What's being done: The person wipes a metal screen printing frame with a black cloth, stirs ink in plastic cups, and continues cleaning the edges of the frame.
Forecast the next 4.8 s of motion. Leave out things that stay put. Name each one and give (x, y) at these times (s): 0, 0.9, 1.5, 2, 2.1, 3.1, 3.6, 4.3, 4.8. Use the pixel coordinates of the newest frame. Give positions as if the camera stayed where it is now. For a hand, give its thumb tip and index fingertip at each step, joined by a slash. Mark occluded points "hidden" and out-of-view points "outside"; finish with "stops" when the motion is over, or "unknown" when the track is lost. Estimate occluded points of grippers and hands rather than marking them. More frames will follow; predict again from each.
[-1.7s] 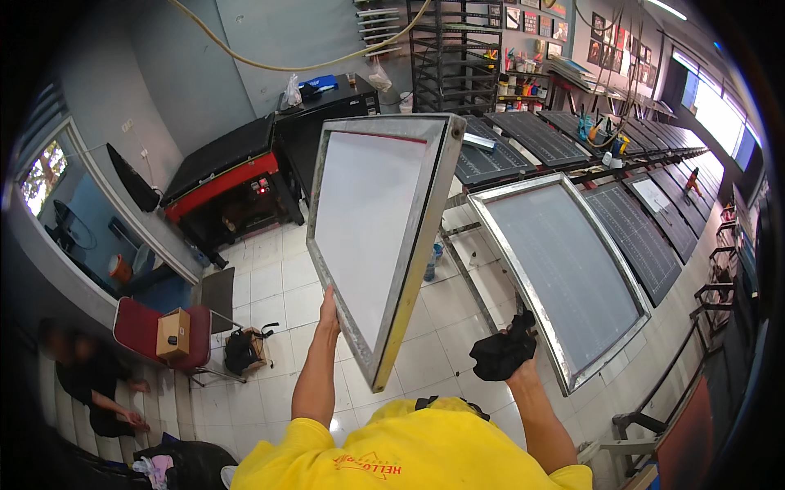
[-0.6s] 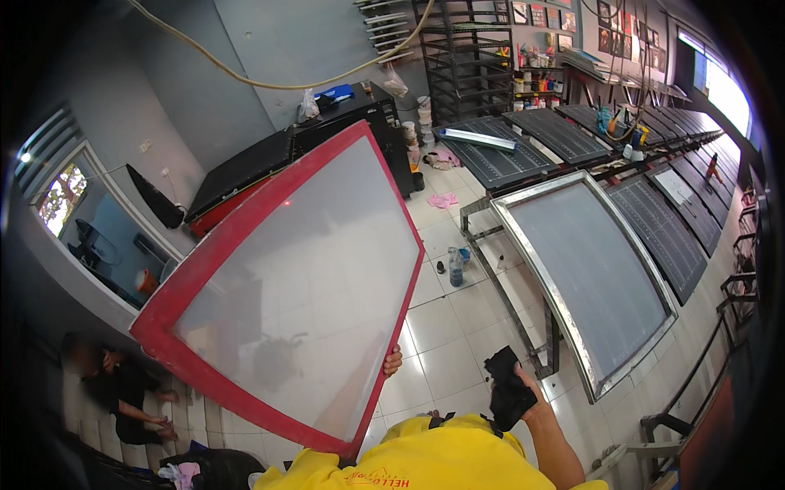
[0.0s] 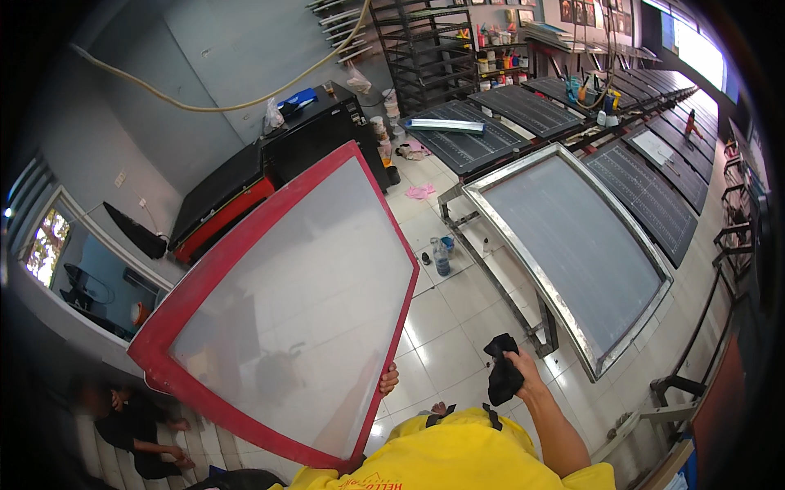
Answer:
metal screen printing frame with red back: (294, 312) (357, 266) (362, 279) (384, 284) (384, 285) (406, 278) (387, 245) (445, 241) (430, 244)
black cloth: (502, 370) (535, 366) (513, 330) (504, 355) (498, 363) (502, 377) (499, 372) (540, 368) (594, 396)
left hand: (376, 353)/(391, 368) (285, 318)/(295, 326) (289, 319)/(290, 326) (312, 328)/(310, 334) (311, 336)/(311, 339) (314, 341)/(320, 339) (288, 303)/(305, 302) (327, 263)/(345, 270) (326, 264)/(347, 263)
right hand: (504, 349)/(499, 348) (539, 339)/(532, 336) (497, 306)/(504, 299) (502, 326)/(499, 332) (502, 333)/(497, 338) (512, 353)/(505, 357) (504, 347)/(503, 343) (546, 342)/(546, 340) (624, 373)/(607, 371)

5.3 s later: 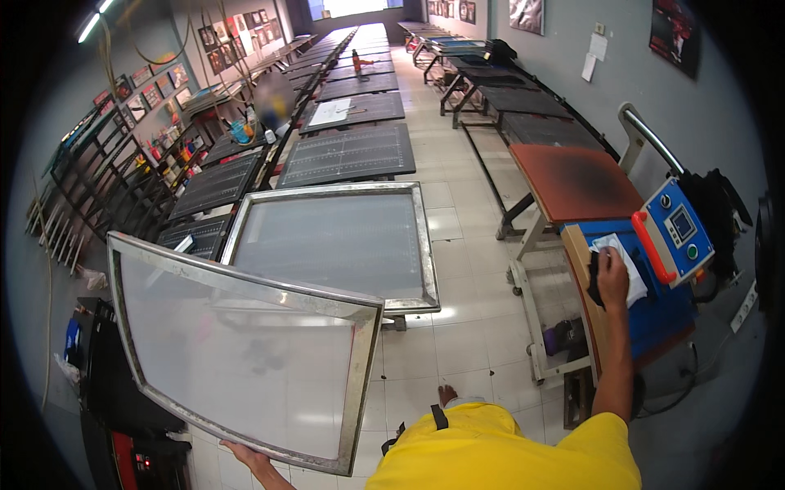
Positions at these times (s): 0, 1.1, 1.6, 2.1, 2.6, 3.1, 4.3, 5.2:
metal screen printing frame with red back: (239, 355) (239, 375) (246, 327) (235, 272) (293, 261) (299, 267) (374, 156) (375, 150)
black cloth: (595, 278) (551, 201) (526, 217) (564, 220) (505, 257) (462, 286) (463, 204) (451, 160)
left hand: (218, 441)/(231, 426) (252, 442)/(260, 420) (240, 405)/(248, 385) (224, 358)/(240, 339) (222, 346)/(236, 336) (224, 383)/(240, 376) (315, 201)/(330, 206) (340, 178)/(351, 188)
right hand: (602, 251)/(604, 250) (554, 174)/(556, 176) (533, 181)/(526, 191) (572, 194)/(570, 198) (501, 230)/(491, 226) (458, 253)/(446, 252) (461, 179)/(462, 179) (445, 142)/(442, 144)

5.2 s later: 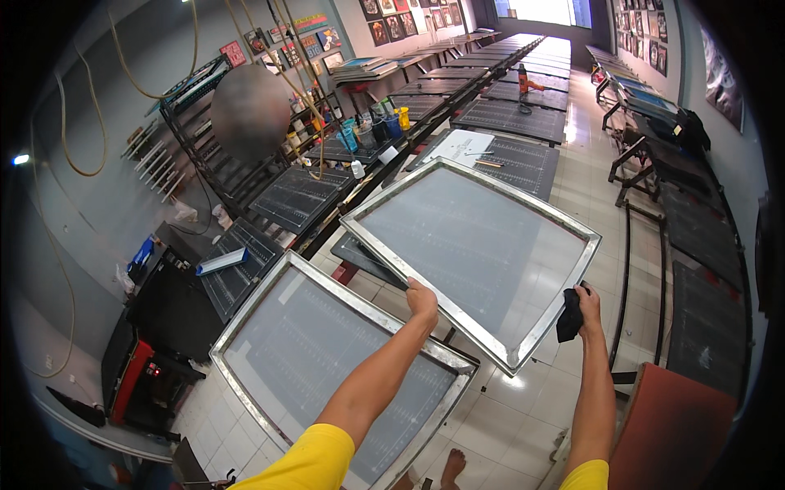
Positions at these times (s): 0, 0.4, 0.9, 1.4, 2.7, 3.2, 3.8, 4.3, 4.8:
metal screen printing frame with red back: (472, 255) (472, 257) (467, 261) (462, 258) (436, 275) stops
silver metal screen printing frame: (331, 367) (331, 367) (331, 367) (331, 367) (281, 379) (244, 387) (246, 404) stops
black cloth: (569, 316) (568, 311) (565, 316) (560, 331) (438, 367) (407, 419) (392, 436) (367, 428) (366, 444)
left hand: (407, 277)/(421, 289) (412, 281)/(422, 294) (430, 289)/(428, 310) (269, 404)/(268, 400) (235, 431)/(252, 439) (197, 437)/(215, 441) (203, 440)/(224, 445) (200, 440)/(220, 447) (200, 450)/(215, 449)
right hand: (576, 286)/(572, 283) (574, 281)/(570, 280) (568, 286)/(565, 286) (566, 291)/(564, 294) (408, 336)/(427, 344) (384, 386)/(401, 383) (384, 401)/(379, 408) (354, 394)/(360, 402) (354, 421)/(370, 431)

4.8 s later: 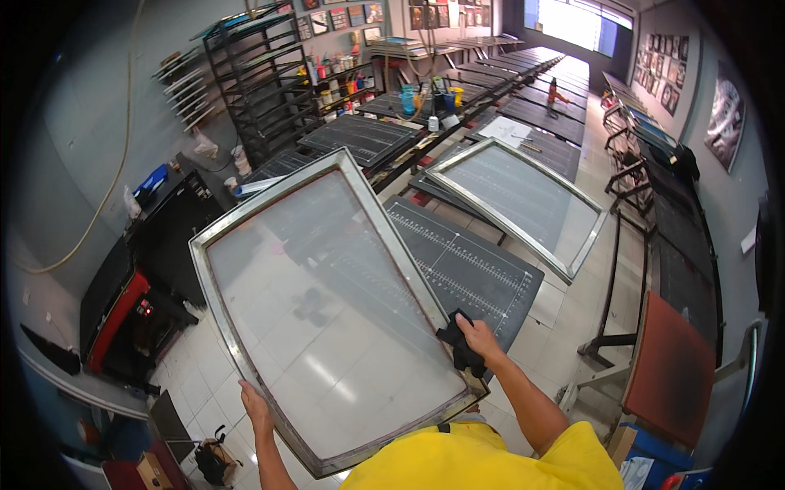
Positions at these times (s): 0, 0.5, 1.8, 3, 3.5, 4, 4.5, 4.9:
silver metal screen printing frame: (331, 312) (328, 301) (261, 284) (269, 306) (258, 305) (253, 315) (266, 281) (261, 303)
black cloth: (462, 344) (490, 360) (456, 395) (268, 198) (273, 195) (268, 228) (233, 282) (316, 119)
left hand: (237, 382)/(251, 383) (236, 364)/(255, 372) (184, 333)/(183, 343) (222, 328)/(203, 330) (232, 333)/(213, 333) (235, 331)/(214, 334) (227, 337)/(207, 336) (226, 339)/(209, 348)
right hand: (458, 317)/(462, 333) (497, 332)/(490, 338) (454, 382)/(449, 381) (293, 190)/(283, 185) (279, 204)/(274, 191) (273, 254)/(244, 250) (242, 314)/(215, 309) (326, 129)/(314, 114)

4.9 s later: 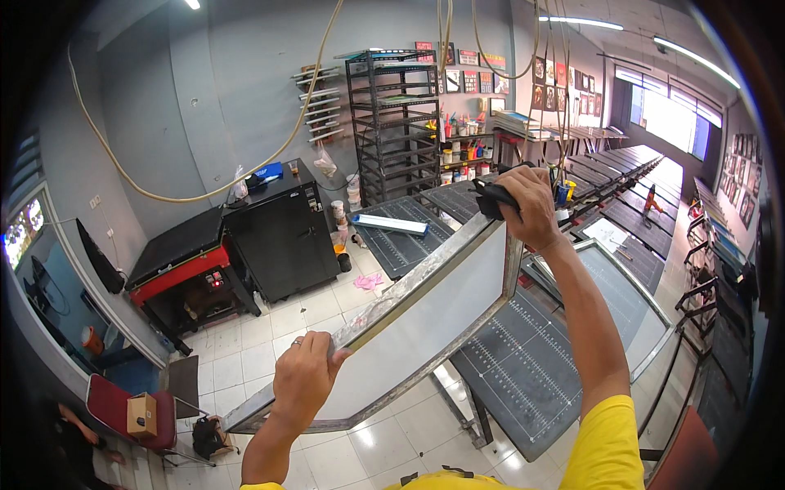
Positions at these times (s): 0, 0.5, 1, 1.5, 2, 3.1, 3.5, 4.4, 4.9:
silver metal screen printing frame: (405, 331) (379, 347) (353, 372) (336, 379) (347, 363) (381, 320) (402, 318) (399, 341) (380, 346)
black cloth: (494, 196) (400, 281) (385, 296) (327, 337) (306, 346) (464, 190) (453, 203) (449, 265) (445, 286)
left hand: (350, 350)/(326, 352) (347, 351)/(310, 323) (200, 442)/(214, 408) (198, 427)/(230, 424) (199, 426)/(231, 424) (197, 386)/(199, 378) (366, 299)/(350, 281) (298, 350)/(287, 351) (252, 358)/(249, 357)
right hand: (499, 206)/(496, 192) (389, 299)/(399, 286) (380, 301)/(380, 290) (309, 368)/(292, 355) (298, 380)/(276, 364) (459, 188)/(472, 185) (429, 217)/(445, 207) (455, 266)/(459, 263) (447, 291)/(457, 276)

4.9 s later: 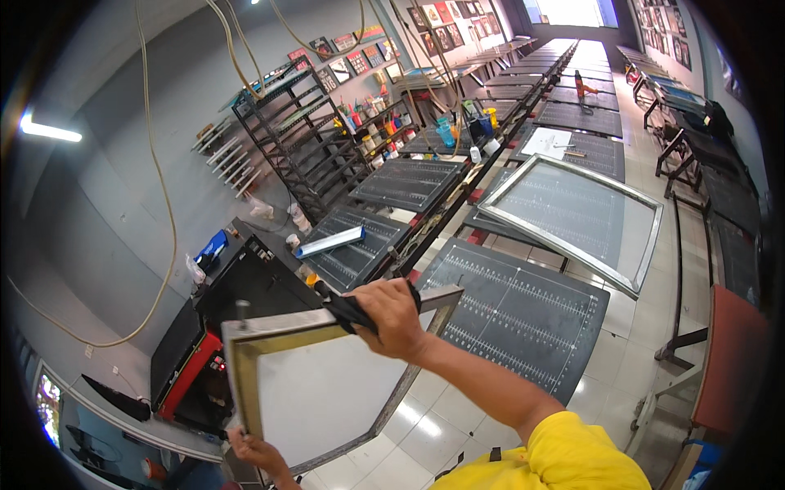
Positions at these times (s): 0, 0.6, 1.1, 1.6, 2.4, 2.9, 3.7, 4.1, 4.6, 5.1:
silver metal screen printing frame: (329, 386) (284, 402) (237, 386) (213, 401) (229, 362) (238, 366) (247, 364) (251, 363) (332, 332) (463, 313)
black cloth: (353, 311) (405, 322) (399, 387) (343, 296) (414, 403) (432, 387) (391, 357) (434, 366) (514, 394) (612, 361)
left hand: (240, 433)/(243, 431) (201, 480)/(220, 475) outside outside (231, 489)/(233, 473) outside/(237, 479) unknown
right hand: (360, 313)/(360, 296) (413, 277)/(402, 279) (389, 392)/(388, 376) (349, 305)/(350, 289) (407, 391)/(410, 384) (427, 375)/(424, 365) (394, 342)/(375, 321) (425, 348)/(427, 338) (520, 360)/(524, 354) (620, 328)/(610, 334)

